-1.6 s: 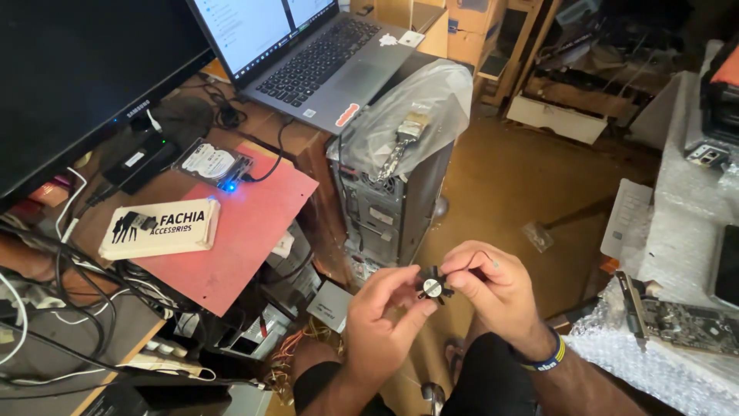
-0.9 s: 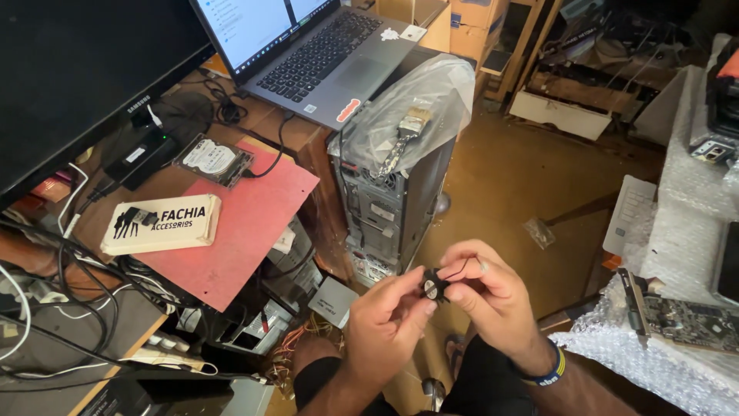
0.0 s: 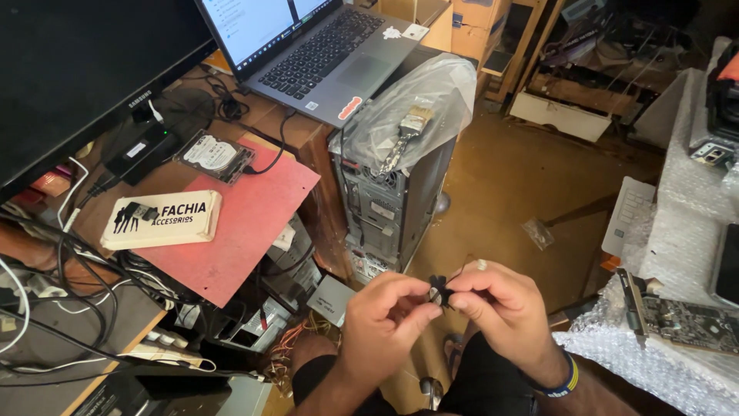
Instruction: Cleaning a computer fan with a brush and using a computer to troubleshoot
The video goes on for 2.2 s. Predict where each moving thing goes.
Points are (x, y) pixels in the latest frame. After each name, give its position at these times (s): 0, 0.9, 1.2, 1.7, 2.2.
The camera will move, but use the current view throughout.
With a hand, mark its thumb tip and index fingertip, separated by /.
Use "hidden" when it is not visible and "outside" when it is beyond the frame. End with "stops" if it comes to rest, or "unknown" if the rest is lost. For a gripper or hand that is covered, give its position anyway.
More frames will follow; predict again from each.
small black computer fan: (439, 292) (425, 300) (351, 344) (282, 365) outside
left hand: (440, 309)/(427, 291) (415, 323)/(409, 303) (349, 378)/(346, 335) outside outside
right hand: (452, 298)/(451, 290) (440, 318)/(439, 290) unknown

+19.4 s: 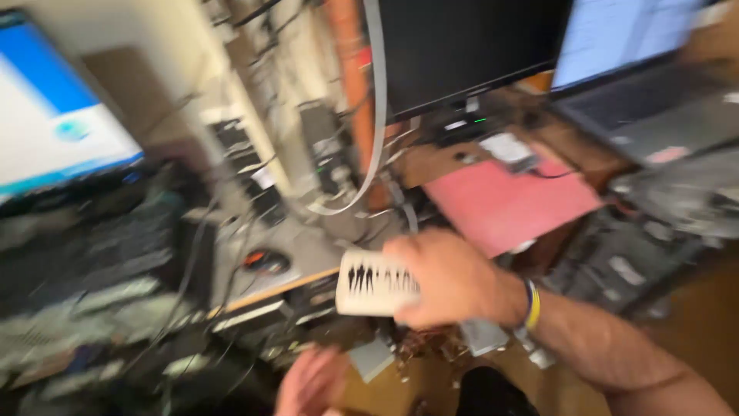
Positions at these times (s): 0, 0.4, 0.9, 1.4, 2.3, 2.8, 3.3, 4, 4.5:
white La Fachia box sleeve: (387, 284) (318, 376) (333, 373) (356, 383) (457, 358) (468, 265) (480, 172) stops
white box tray of USB drives: hidden hidden (203, 414) outside outside outside outside outside outside
small black USB drive: hidden hidden hidden hidden (259, 415) (283, 414) (285, 406) (305, 407) (297, 400)
left hand: (323, 377)/(315, 338) (242, 384)/(273, 348) (237, 408)/(289, 359) outside/(235, 370) outside/(179, 383) outside/(204, 365) outside/(223, 360) outside/(257, 364) outside/(245, 361)
right hand: (402, 315)/(393, 258) outside/(319, 360) (345, 405)/(332, 344) (353, 411)/(339, 348) (455, 340)/(446, 339) unknown

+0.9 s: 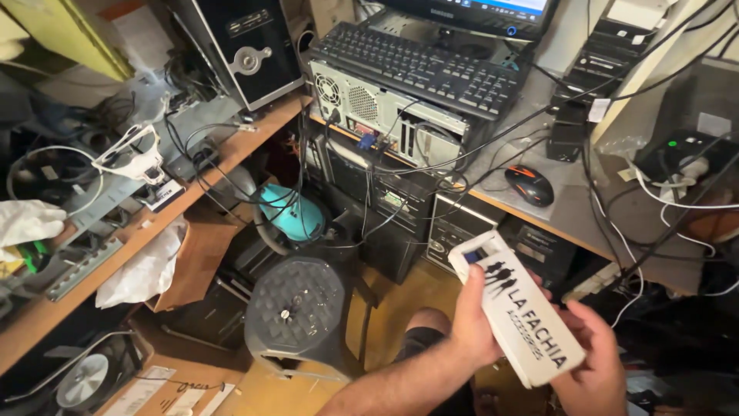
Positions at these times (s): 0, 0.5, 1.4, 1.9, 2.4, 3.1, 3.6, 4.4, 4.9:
white La Fachia box sleeve: (525, 318) (531, 343) outside outside outside stops
white box tray of USB drives: (476, 254) (481, 263) (475, 269) (488, 281) (495, 281) (503, 294) (500, 285) (492, 281) (499, 285)
small black USB drive: hidden hidden (504, 294) (517, 311) (528, 309) (539, 327) (537, 315) (528, 312) (535, 322)
left hand: (474, 270)/(534, 278) (437, 260)/(497, 245) (409, 238)/(464, 217) (423, 241)/(481, 221) (425, 238)/(501, 231) (444, 248)/(521, 259) (442, 250)/(509, 247) (438, 250)/(498, 242) (443, 251)/(512, 254)
right hand: (542, 353)/(573, 303) (545, 365)/(571, 312) outside unknown

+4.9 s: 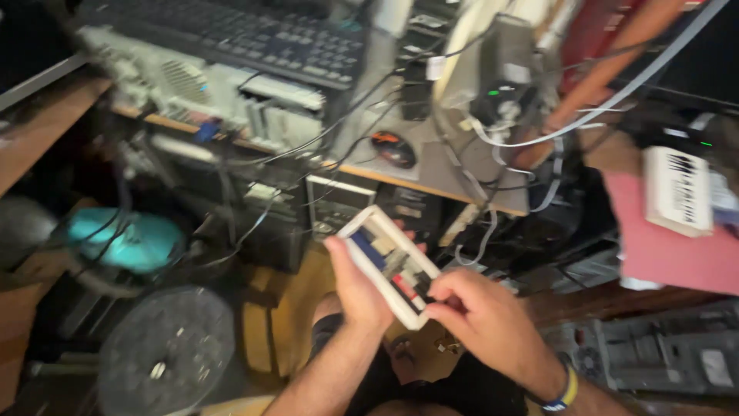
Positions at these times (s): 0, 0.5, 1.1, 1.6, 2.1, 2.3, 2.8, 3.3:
white box tray of USB drives: (390, 266) (498, 267) (708, 201) (685, 181) outside hidden hidden hidden
small black USB drive: (428, 287) (587, 284) outside outside (642, 282) (557, 272) (387, 262) hidden
left hand: (326, 242)/(394, 225) (433, 214)/(483, 220) (675, 142)/(675, 156) (666, 126)/(644, 104) (656, 293)/(656, 284) (561, 275)/(561, 265) (374, 266)/(380, 258) (208, 193)/(217, 189)
right hand: (427, 310)/(436, 301) (599, 296)/(594, 280) outside outside (638, 292)/(642, 283) (562, 275)/(576, 264) (399, 262)/(410, 249) (386, 242)/(385, 239)

